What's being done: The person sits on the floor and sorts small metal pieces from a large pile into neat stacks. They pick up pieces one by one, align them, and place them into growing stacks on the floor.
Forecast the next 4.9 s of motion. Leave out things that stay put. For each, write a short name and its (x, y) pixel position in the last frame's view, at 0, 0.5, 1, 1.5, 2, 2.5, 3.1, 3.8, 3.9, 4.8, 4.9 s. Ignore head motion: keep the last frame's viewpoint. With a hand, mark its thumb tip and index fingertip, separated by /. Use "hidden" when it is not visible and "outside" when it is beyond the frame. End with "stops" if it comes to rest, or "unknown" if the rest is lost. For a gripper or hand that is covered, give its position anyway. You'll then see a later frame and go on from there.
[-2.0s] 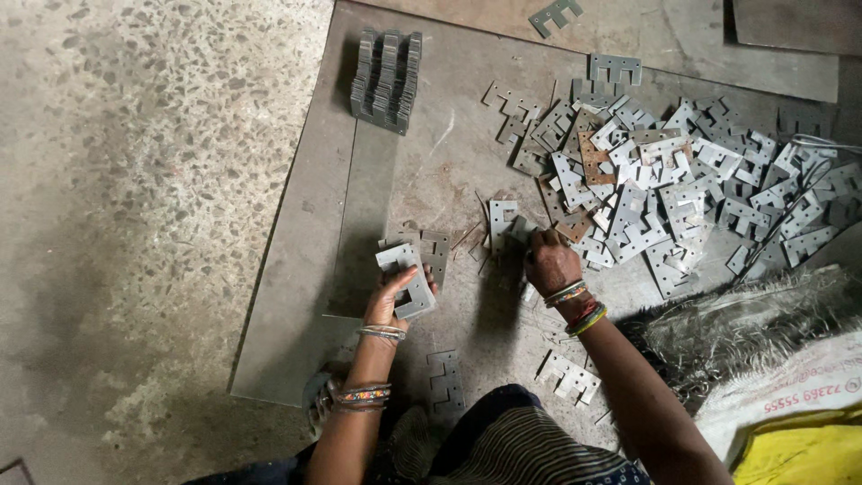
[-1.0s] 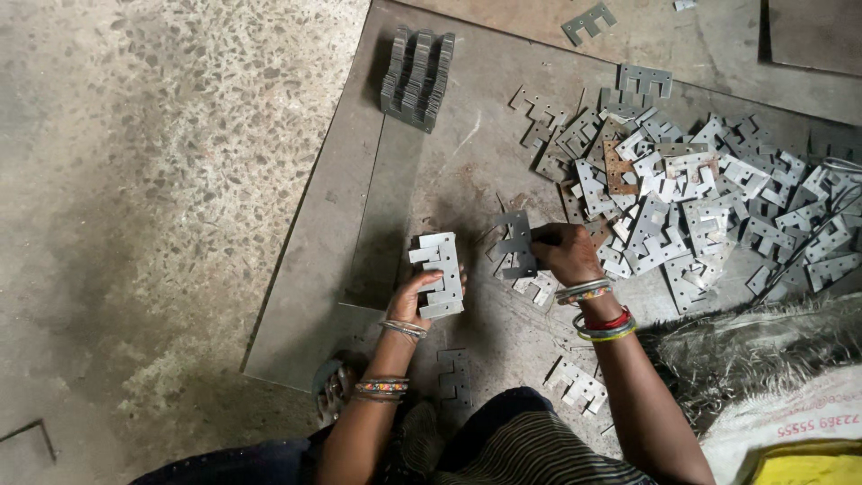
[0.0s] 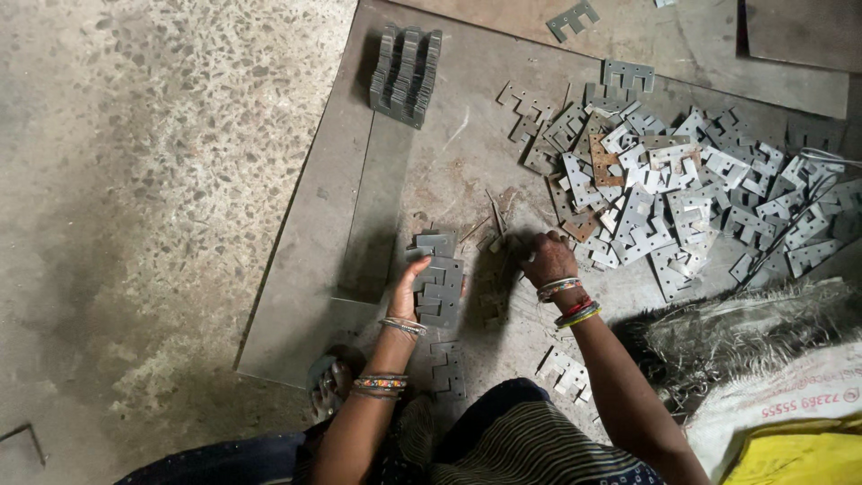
bunch of grey E-shaped metal plates: (438, 286) (419, 275) (345, 272) (363, 304) (350, 302) (336, 298) (343, 290) (323, 294) (331, 291) (464, 229) (465, 240)
dark grey E-shaped metal plate: (443, 250) (443, 250) (443, 250) (444, 256) (456, 212) (470, 179) (503, 228) (440, 165) (490, 165) hidden hidden
left hand: (426, 263)/(445, 265) (424, 265)/(433, 256) (352, 263)/(349, 251) (367, 292)/(361, 282) (360, 290)/(344, 279) (341, 285)/(327, 273) (338, 276)/(336, 260) (313, 283)/(321, 271) (318, 277)/(325, 265) (449, 241)/(454, 222) (450, 238)/(455, 221)
right hand: (522, 260)/(535, 245) (540, 268)/(547, 261) (525, 271)/(544, 263) (450, 255)/(459, 248) (455, 213)/(465, 210) (476, 173)/(480, 169) (497, 229)/(510, 221) (442, 154)/(450, 152) (487, 154)/(498, 151) (450, 256)/(464, 196) (454, 253)/(461, 204)

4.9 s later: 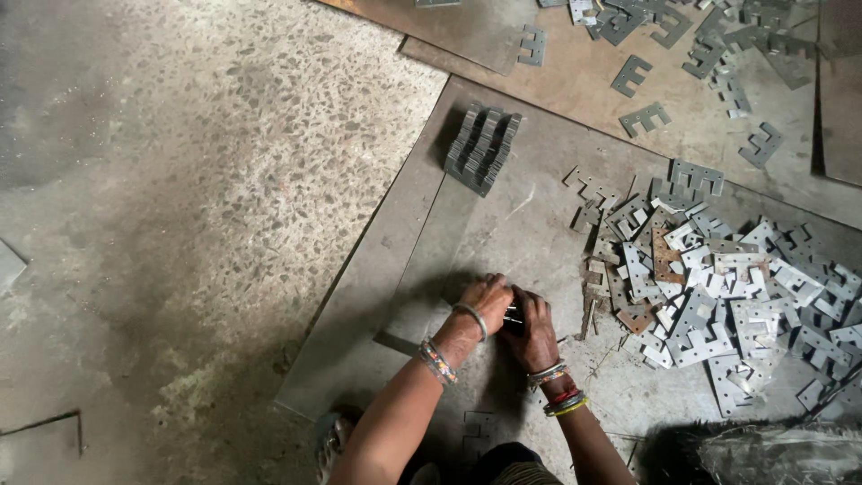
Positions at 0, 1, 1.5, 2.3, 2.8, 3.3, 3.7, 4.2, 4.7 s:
bunch of grey E-shaped metal plates: (512, 315) (482, 301) (411, 267) (461, 196) stops
grey E-shaped metal plate: (477, 434) (477, 434) (477, 434) (477, 434) (477, 434) (483, 442) (506, 372) (508, 365) (514, 372)
grey E-shaped metal plate: (605, 483) (605, 483) (605, 483) (605, 483) (605, 483) (605, 483) (605, 483) (578, 394) (596, 392)
left hand: (498, 311)/(506, 294) (485, 316)/(465, 287) (443, 361)/(426, 338) (448, 353)/(427, 338) outside (481, 484)/(486, 484) (488, 362)/(490, 347) (513, 380)/(503, 331) (519, 361)/(509, 342)
right hand: (501, 327)/(517, 281) (504, 315)/(506, 286) (438, 274)/(432, 249) (491, 245)/(525, 197) (599, 422)/(612, 394) outside (635, 448)/(657, 431) (588, 409)/(599, 405) (608, 416)/(609, 413)

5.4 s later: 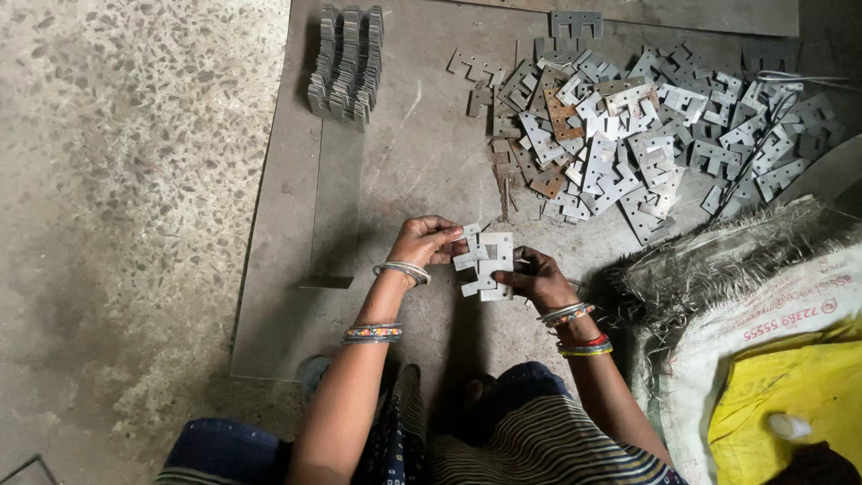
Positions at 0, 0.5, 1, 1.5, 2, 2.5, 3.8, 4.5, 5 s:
bunch of grey E-shaped metal plates: hidden hidden hidden hidden hidden hidden (473, 242) (436, 220) (432, 227)
grey E-shaped metal plate: (470, 249) (454, 277) (454, 255) (469, 254) (478, 252) (477, 251) hidden hidden hidden
grey E-shaped metal plate: (494, 265) (488, 269) (537, 246) (515, 265) (528, 241) (522, 253) (539, 247) hidden hidden
left hand: (459, 229)/(460, 231) (460, 243)/(465, 260) (457, 251)/(461, 236) (464, 240)/(475, 234) (468, 237)/(470, 240) (467, 233)/(472, 244) (471, 241)/(477, 222) (443, 232)/(436, 201) (434, 228)/(432, 208)
right hand: (498, 277)/(502, 265) (494, 278)/(500, 268) (536, 266)/(546, 258) (518, 265)/(531, 259) (516, 259)/(527, 248) (516, 263)/(523, 261) (529, 257)/(535, 251) (513, 294)/(525, 276) (519, 274)/(523, 270)

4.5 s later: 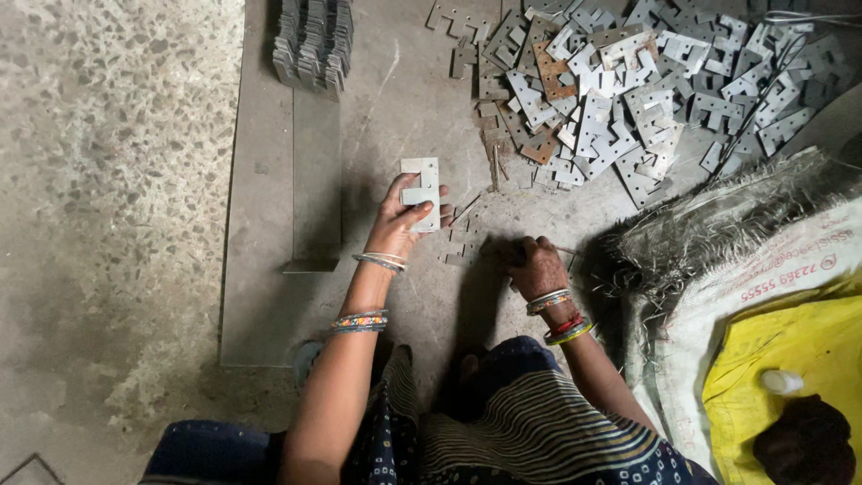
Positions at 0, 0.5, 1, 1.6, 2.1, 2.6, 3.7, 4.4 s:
bunch of grey E-shaped metal plates: (422, 194) (418, 201) (421, 202) (416, 201) (410, 197) (423, 202) (460, 201) (483, 214)
left hand: (430, 207)/(421, 174) (420, 203)/(417, 182) (414, 198)/(418, 181) (362, 183)/(411, 185) (351, 179)/(413, 173) (380, 177)/(428, 175) (448, 189)/(466, 186) (482, 201)/(491, 193)
right hand: (508, 266)/(520, 247) (513, 245)/(517, 241) (539, 267)/(541, 260) (453, 241)/(478, 226) (497, 234)/(503, 225) (511, 223)/(510, 214) (577, 259)/(585, 243) (550, 273)/(591, 267)

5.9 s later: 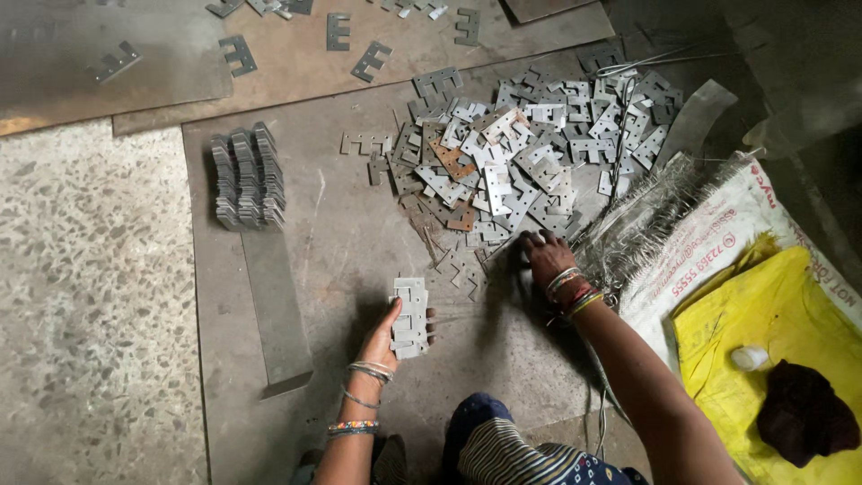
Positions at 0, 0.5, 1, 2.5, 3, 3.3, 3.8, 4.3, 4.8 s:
bunch of grey E-shaped metal plates: (409, 317) (388, 305) (378, 299) (426, 264) (439, 234) (442, 233) (445, 232) (457, 250) (469, 245)
left hand: (397, 300)/(421, 299) (375, 293)/(395, 286) (356, 288)/(378, 277) (407, 247)/(432, 252) (421, 222)/(446, 224) (439, 221)/(451, 222) (428, 211)/(457, 223) (444, 226)/(464, 231) (439, 219)/(474, 228)
right hand: (534, 261)/(518, 238) (519, 294)/(525, 287) (811, 84)/(809, 93) (503, 199)/(515, 178) (519, 196)/(506, 170) (556, 176)/(575, 171) (533, 215)/(543, 193) (531, 227)/(523, 204) (519, 208)/(519, 200)

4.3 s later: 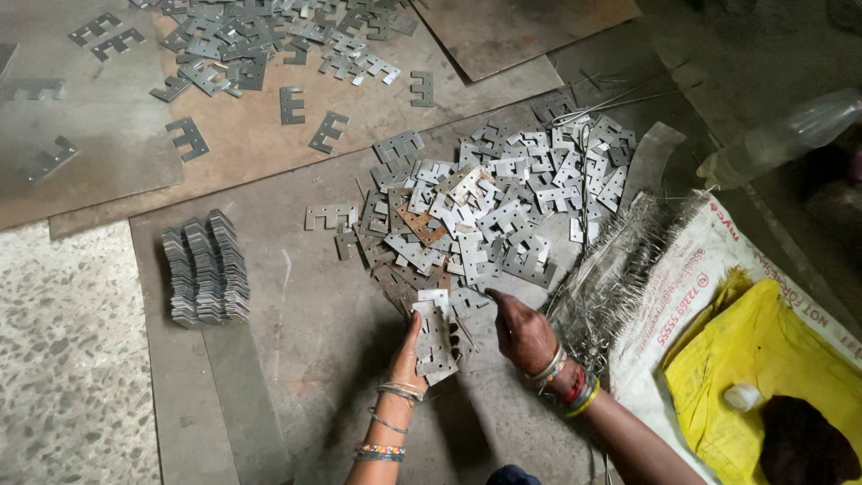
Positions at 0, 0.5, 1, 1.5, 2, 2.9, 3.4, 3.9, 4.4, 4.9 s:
bunch of grey E-shaped metal plates: (434, 337) (446, 333) (445, 342) (426, 337) (437, 330) (446, 310) (456, 348) (369, 382) (382, 360) (364, 352)
left hand: (417, 315)/(439, 313) (411, 312)/(449, 311) (416, 317)/(447, 319) (398, 314)/(439, 318) (416, 309)/(444, 312) (434, 286)/(453, 280) (462, 327)/(466, 314) (374, 373)/(383, 362) (383, 348)/(392, 342) (364, 344)/(373, 338)
right hand: (508, 310)/(496, 287) (493, 294)/(492, 282) (466, 338)/(470, 331) (529, 273)/(530, 248) (510, 271)/(503, 249) (476, 265)/(489, 239) (418, 313)/(413, 270) (479, 287)/(488, 274) (457, 301)/(462, 291) (428, 276)/(431, 268)

